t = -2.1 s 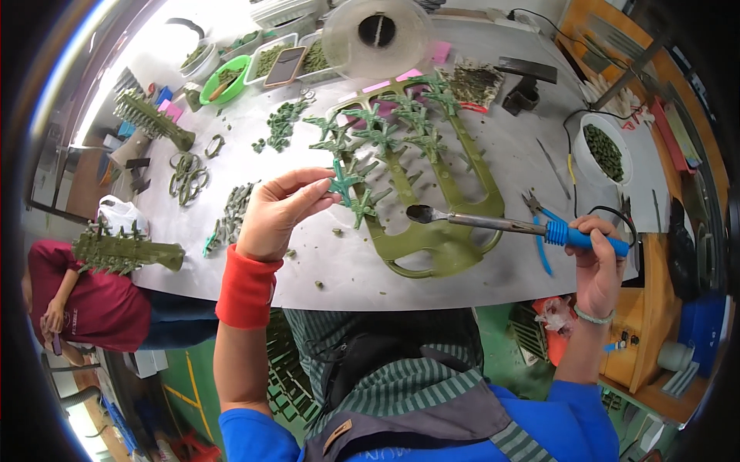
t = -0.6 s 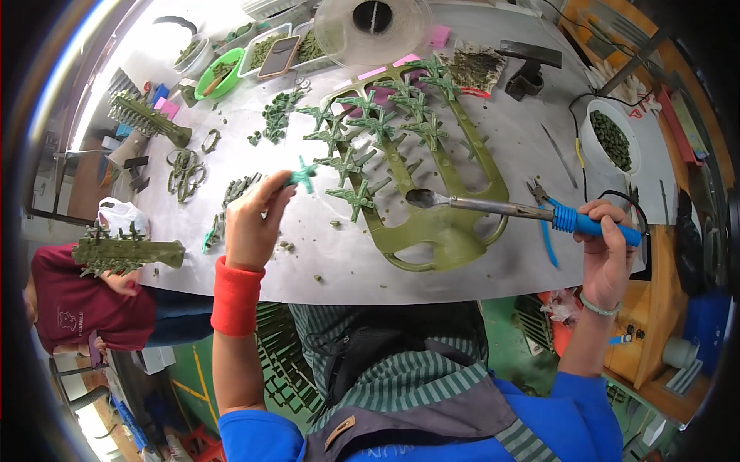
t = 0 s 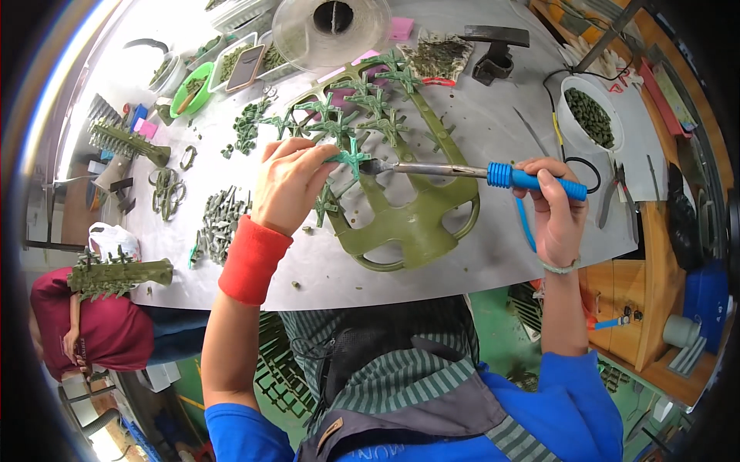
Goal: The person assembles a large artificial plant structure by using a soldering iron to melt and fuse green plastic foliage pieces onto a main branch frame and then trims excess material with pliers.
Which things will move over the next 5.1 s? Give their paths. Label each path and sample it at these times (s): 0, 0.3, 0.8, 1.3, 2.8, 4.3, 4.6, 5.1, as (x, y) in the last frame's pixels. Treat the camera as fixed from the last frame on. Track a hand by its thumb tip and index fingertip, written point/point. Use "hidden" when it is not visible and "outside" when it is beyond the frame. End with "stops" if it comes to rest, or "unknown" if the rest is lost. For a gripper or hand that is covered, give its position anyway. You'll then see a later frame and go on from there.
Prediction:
blue-handled soldering iron: (474, 173) (480, 170) (479, 169) (501, 189) (511, 198) (538, 145) stops
teal cross-shaped plastic piece: (193, 254) (193, 254) (193, 254) (193, 254) (208, 280) (421, 108) stops
right hand: (544, 175)/(529, 168) (535, 170)/(519, 164) (545, 168)/(529, 165) (592, 188)/(581, 185) (603, 195)/(590, 190) (596, 158)/(584, 153) (588, 147)/(574, 141) (595, 150)/(582, 143)

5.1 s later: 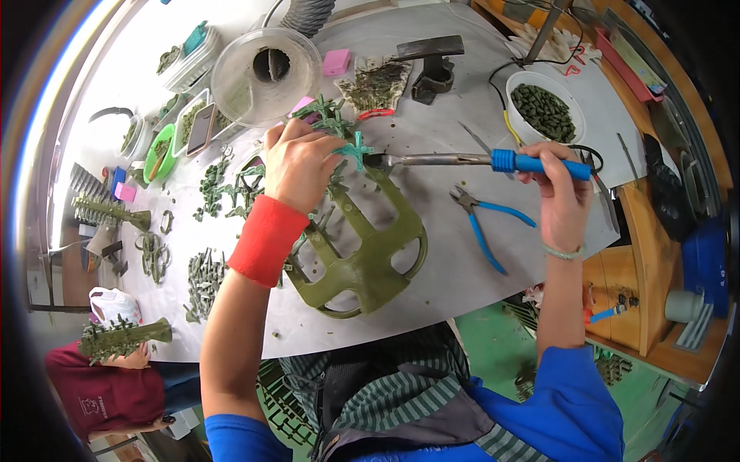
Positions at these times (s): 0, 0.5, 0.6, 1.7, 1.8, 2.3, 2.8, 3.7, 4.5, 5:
blue-handled soldering iron: (480, 159) (490, 192) (489, 194) (509, 198) (510, 194) (514, 190) (528, 206) (459, 46) (426, 60) (426, 60)
blue-handled cutting pliers: (480, 214) (480, 214) (480, 214) (480, 214) (480, 214) (480, 214) (480, 214) (480, 214) (503, 204) (161, 391)
olive cross-shaped plastic piece: hidden hidden hidden (381, 170) (382, 168) (379, 171) (391, 168) (411, 164) hidden hidden
left hand: (337, 160)/(343, 146) (187, 255)/(184, 253) (178, 287)/(176, 284) (359, 189)/(363, 173) (363, 186)/(367, 169) (366, 186)/(372, 169) (369, 186)/(375, 166) (226, 353)/(224, 350) (196, 346)/(190, 343) (170, 311)/(164, 311)
right hand: (547, 156)/(532, 152) (591, 180)/(579, 176) (592, 182)/(580, 178) (570, 186)/(556, 181) (566, 183)/(551, 177) (561, 179)/(546, 174) (610, 196)/(596, 187) (500, 32)/(496, 40) (529, 205)/(539, 187) (264, 360)/(230, 261)

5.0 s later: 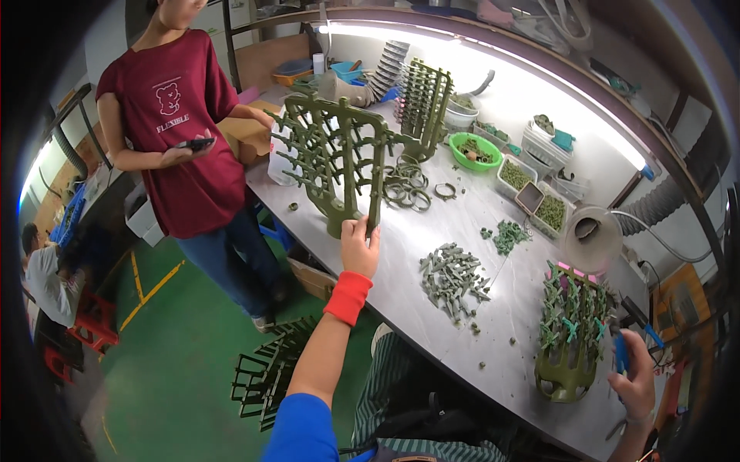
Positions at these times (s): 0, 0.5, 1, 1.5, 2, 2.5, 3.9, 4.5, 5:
blue-handled cutting pliers: (621, 350) (370, 140) (343, 115) (342, 116) (342, 114) (335, 119) (331, 133) (328, 138) (320, 140)
olive branched plastic frame with pieces attached: (335, 162) (338, 160) (345, 161) (347, 158) (349, 158) (314, 164) stops
bunch of olive plastic pieces: hidden hidden hidden hidden hidden hidden (297, 176) (306, 156) (306, 156)
left hand: (378, 230)/(371, 220) (391, 223)/(382, 212) (393, 225)/(384, 214) (391, 225)/(383, 217) (386, 228)/(380, 219) (304, 135)/(278, 126) (284, 164)/(290, 155) (314, 150)/(317, 148) (314, 151)/(319, 152)
right hand: (611, 377)/(620, 335) (419, 163)/(386, 116) (380, 114)/(322, 96) (383, 115)/(322, 98) (374, 110)/(333, 95) (363, 106)/(336, 98) (350, 114)/(319, 115) (352, 124)/(327, 121) (345, 122)/(339, 120)

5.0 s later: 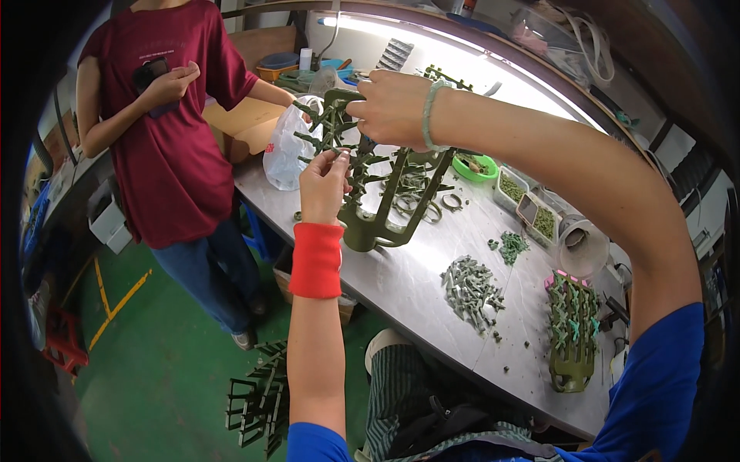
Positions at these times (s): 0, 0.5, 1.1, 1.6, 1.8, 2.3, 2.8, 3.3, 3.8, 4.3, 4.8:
bunch of olive plastic pieces: (341, 159) (333, 172) (336, 211) (346, 197) (346, 195) (348, 195) (377, 238) (404, 257) (426, 272) stops
left hand: (344, 154)/(348, 155) (333, 158)/(337, 156) (328, 187)/(335, 184) (348, 172)/(349, 171) (344, 171)/(349, 173) (345, 172)/(353, 178) (374, 220)/(382, 220) (444, 270)/(439, 265) (378, 221)/(363, 212) (346, 192)/(342, 193) (345, 192)/(341, 193)
right hand: (397, 128)/(389, 124) (406, 124)/(391, 118) (382, 148)/(373, 144) (383, 155)/(375, 150) (379, 155)/(376, 151) (377, 153)/(378, 148) (407, 138)/(397, 132) (400, 167)/(388, 161) (373, 172)/(370, 170) (373, 176)/(370, 172) (372, 178)/(374, 173)

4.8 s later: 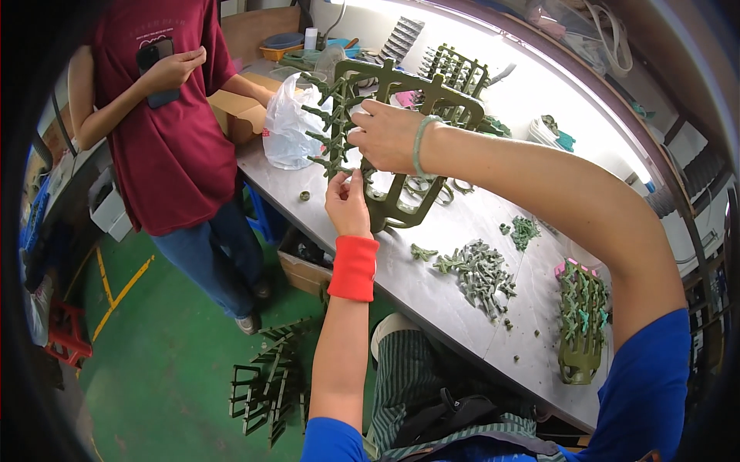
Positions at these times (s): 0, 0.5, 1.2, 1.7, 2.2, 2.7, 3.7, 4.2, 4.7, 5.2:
blue-handled soldering iron: hidden hidden hidden (636, 314) (636, 314) (636, 314) (625, 306) (640, 313) (642, 334) (641, 341)
blue-handled cutting pliers: hidden hidden (402, 256) (395, 256) (403, 261) (437, 270) (463, 273) stops
olive cross-shaped plastic piece: (365, 172) (366, 174) (307, 260) (343, 289) (349, 289) (413, 281) (522, 338) (506, 343) (512, 347) (556, 328)
left hand: (355, 171)/(350, 172) (357, 173)/(355, 176) (296, 256)/(302, 264) (330, 279)/(333, 287) (336, 280)/(342, 277) (403, 269)/(406, 267) (517, 329)/(515, 321) (498, 343)/(500, 334) (501, 350)/(509, 339) (542, 327)/(556, 317)
right hand: (384, 156)/(387, 151) (390, 157)/(396, 155) (405, 279)/(424, 262) (392, 278)/(410, 255) (411, 286)/(428, 265) (435, 312)/(439, 281) (649, 318)/(640, 320) (655, 332)/(649, 328) (655, 359)/(651, 355) (654, 371)/(650, 365)

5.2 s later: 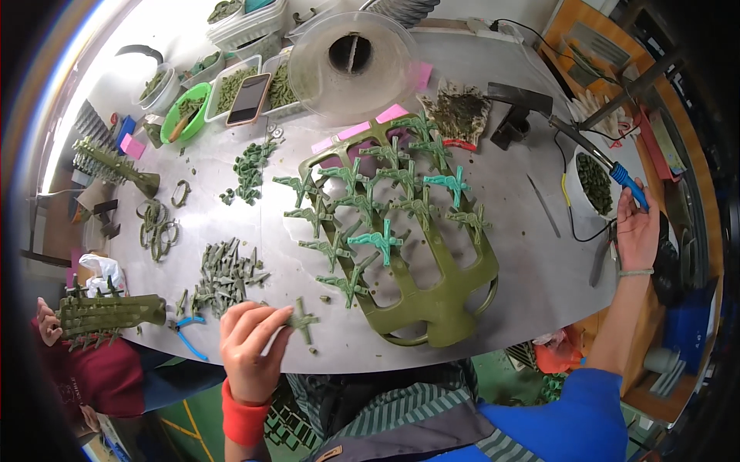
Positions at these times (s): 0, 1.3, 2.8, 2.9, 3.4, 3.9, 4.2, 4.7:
blue-handled soldering iron: (592, 150) (596, 197) (541, 277) (544, 278) (556, 294) (543, 284) stops
olive cross-shaped plastic piece: (301, 321) (436, 247) stops
left hand: (283, 329)/(284, 312) (416, 253)/(423, 239) (415, 250)/(423, 234) (415, 249)/(423, 233) (406, 252)/(420, 227) (191, 314)/(185, 310) (192, 313)/(189, 308) (199, 298)/(193, 294)
right hand: (647, 194)/(635, 180) (653, 245)/(640, 230) (591, 289)/(577, 281) (593, 292)/(579, 283) (617, 306)/(603, 297) (624, 289)/(611, 282) (625, 289)/(613, 278) (629, 295)/(617, 284)

